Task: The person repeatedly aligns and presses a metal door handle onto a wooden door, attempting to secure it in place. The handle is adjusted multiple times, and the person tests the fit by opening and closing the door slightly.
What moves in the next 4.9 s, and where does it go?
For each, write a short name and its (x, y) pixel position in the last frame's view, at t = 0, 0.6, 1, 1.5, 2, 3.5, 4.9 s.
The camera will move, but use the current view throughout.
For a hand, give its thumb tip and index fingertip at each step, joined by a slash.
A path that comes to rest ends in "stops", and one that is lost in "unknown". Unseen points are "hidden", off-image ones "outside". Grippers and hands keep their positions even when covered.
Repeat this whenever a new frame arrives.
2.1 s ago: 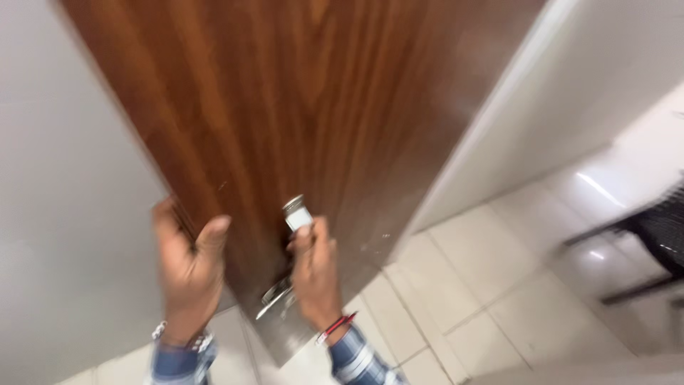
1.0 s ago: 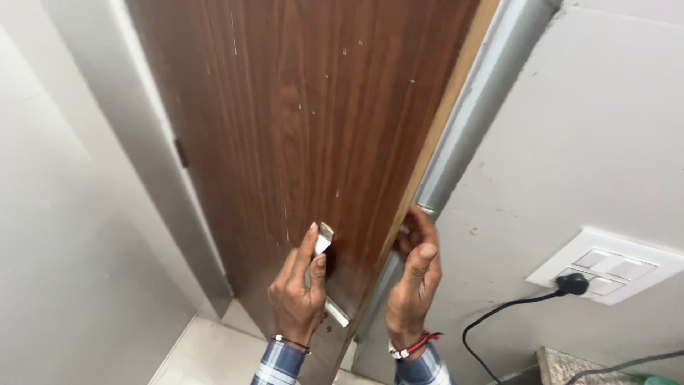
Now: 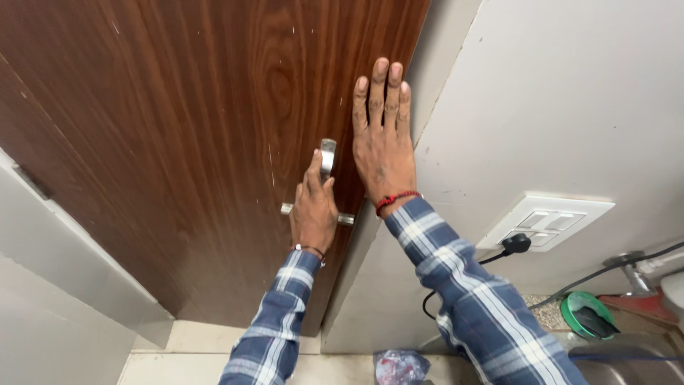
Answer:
brown wooden door with metal handles: (219, 139) (216, 138) (213, 145) (212, 155) (209, 180) outside outside
left hand: (332, 181)/(316, 152) (335, 165)/(319, 133) (336, 159)/(320, 127) (336, 176)/(319, 140) (322, 220)/(302, 192) outside outside
right hand: (381, 124)/(366, 73) (373, 99)/(365, 57) (366, 97)/(362, 57) (370, 126)/(359, 79) (332, 198)/(342, 156) outside outside

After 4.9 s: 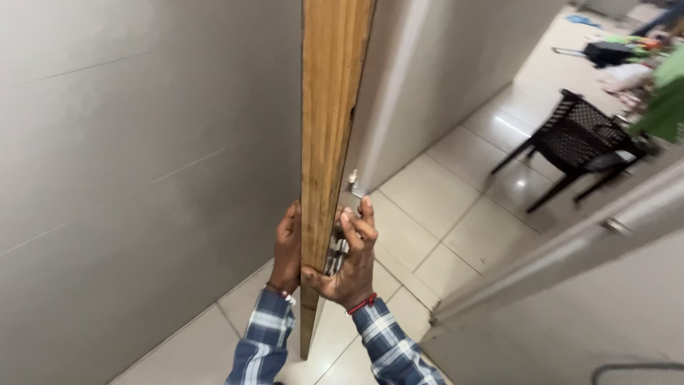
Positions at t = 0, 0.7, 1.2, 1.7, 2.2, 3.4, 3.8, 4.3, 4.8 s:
brown wooden door with metal handles: (326, 150) (484, 161) (539, 143) (554, 122) (539, 112) (519, 107) (514, 104) (514, 98) (520, 90)
left hand: (299, 211)/(315, 202) (418, 235)/(415, 220) (529, 218)/(517, 199) (576, 238)/(570, 182) (603, 230)/(628, 174) (573, 187)/(624, 147) (585, 179)/(622, 143) (594, 175)/(629, 140) (590, 178)/(625, 147)
right hand: (301, 271)/(344, 216) (493, 330)/(503, 307) (543, 313)/(614, 302) (571, 270)/(647, 248) (597, 240)/(664, 203) (661, 192)/outside (658, 181)/outside (653, 179)/(670, 142) (643, 184)/(664, 149)

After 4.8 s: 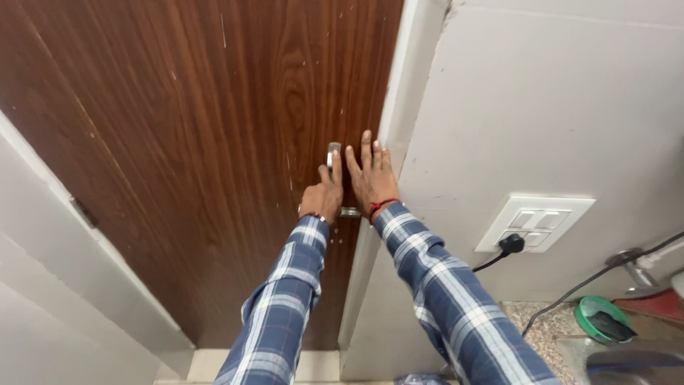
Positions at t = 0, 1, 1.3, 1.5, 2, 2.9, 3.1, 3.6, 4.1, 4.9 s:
brown wooden door with metal handles: (219, 150) (221, 197) (222, 221) (233, 235) (218, 295) outside outside outside outside outside
left hand: (329, 187)/(331, 152) (338, 256)/(321, 200) (330, 275)/(310, 223) (319, 283)/(297, 239) (268, 333)/(243, 303) outside outside outside unknown
right hand: (358, 176)/(351, 145) (358, 240)/(343, 200) (335, 267)/(337, 225) (331, 276)/(325, 241) (288, 335)/(269, 315) outside outside outside outside outside

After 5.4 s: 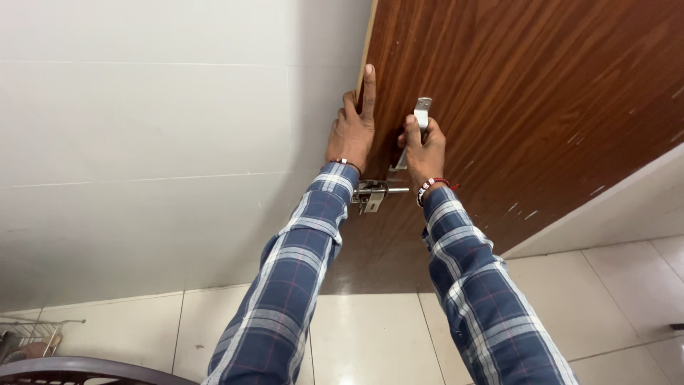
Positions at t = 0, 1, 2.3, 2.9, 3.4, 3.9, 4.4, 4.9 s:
brown wooden door with metal handles: (486, 123) (501, 145) outside outside outside outside outside outside
left hand: (356, 121)/(365, 72) (362, 154)/(373, 106) (658, 368)/(624, 374) outside outside outside outside outside
right hand: (409, 115)/(406, 125) (422, 143)/(419, 153) outside/(601, 364) outside outside unknown

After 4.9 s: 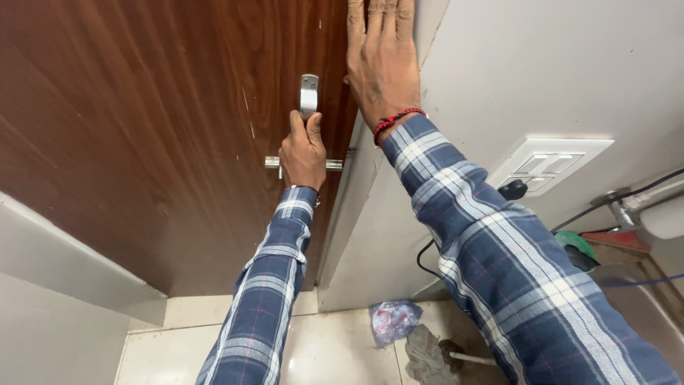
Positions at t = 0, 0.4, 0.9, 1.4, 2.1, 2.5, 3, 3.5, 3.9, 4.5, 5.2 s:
brown wooden door with metal handles: (187, 123) (193, 120) (207, 119) (194, 132) (192, 192) (201, 215) (157, 258) outside outside hidden outside
left hand: (316, 114)/(305, 120) (315, 106)/(305, 110) (316, 102)/(305, 104) (315, 108)/(311, 112) (308, 176)/(295, 176) (278, 240)/(267, 241) (187, 362)/(183, 352) outside outside unknown
right hand: (363, 54)/outside (346, 67)/outside (355, 43)/(360, 35) (343, 54)/(349, 45) (326, 133)/(344, 84) (317, 220)/(356, 180) (232, 370)/(235, 323) outside outside outside outside

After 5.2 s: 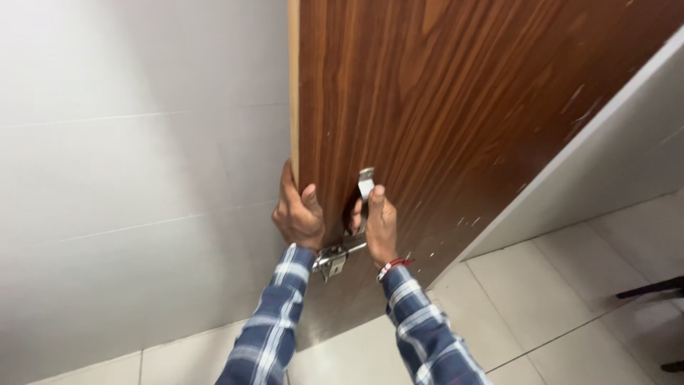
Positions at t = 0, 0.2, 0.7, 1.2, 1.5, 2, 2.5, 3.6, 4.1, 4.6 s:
brown wooden door with metal handles: (438, 134) (435, 131) (432, 132) (435, 132) (438, 134) (464, 142) (539, 189) outside outside outside
left hand: (310, 184)/(287, 160) (304, 165)/(289, 150) (302, 163)/(285, 149) (304, 162)/(288, 147) (304, 161)/(288, 147) (331, 215)/(305, 194) (434, 348)/(416, 307) outside outside outside
right hand: (379, 189)/(358, 209) (374, 174)/(354, 196) (372, 173)/(352, 199) (373, 174)/(353, 200) (373, 173)/(353, 198) (403, 214)/(379, 238) (514, 301)/(478, 316) outside outside outside

